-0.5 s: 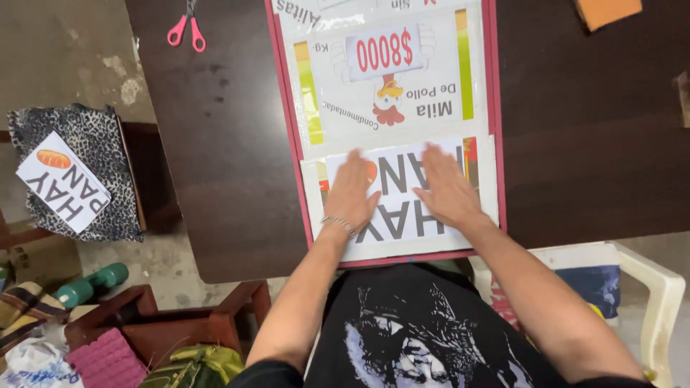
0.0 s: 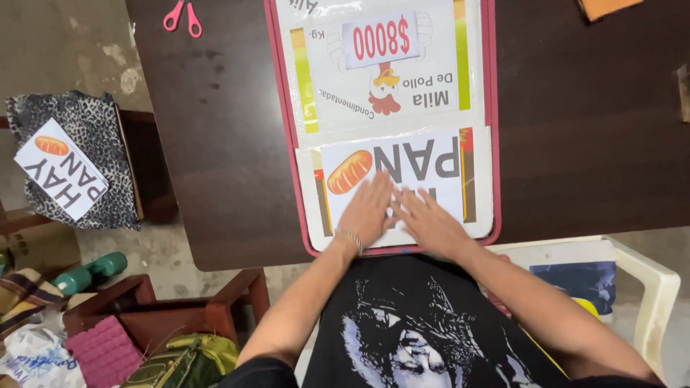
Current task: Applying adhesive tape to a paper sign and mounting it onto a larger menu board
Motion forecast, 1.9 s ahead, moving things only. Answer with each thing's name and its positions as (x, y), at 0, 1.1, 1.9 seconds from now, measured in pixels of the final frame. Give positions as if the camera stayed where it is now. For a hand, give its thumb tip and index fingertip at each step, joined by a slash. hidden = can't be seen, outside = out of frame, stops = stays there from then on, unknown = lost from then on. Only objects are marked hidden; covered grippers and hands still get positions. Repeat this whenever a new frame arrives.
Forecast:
left hand: (402, 218)/(394, 181) (387, 275)/(379, 249) (363, 277)/(340, 242)
right hand: (400, 228)/(389, 202) (439, 273)/(430, 241) (456, 272)/(458, 234)

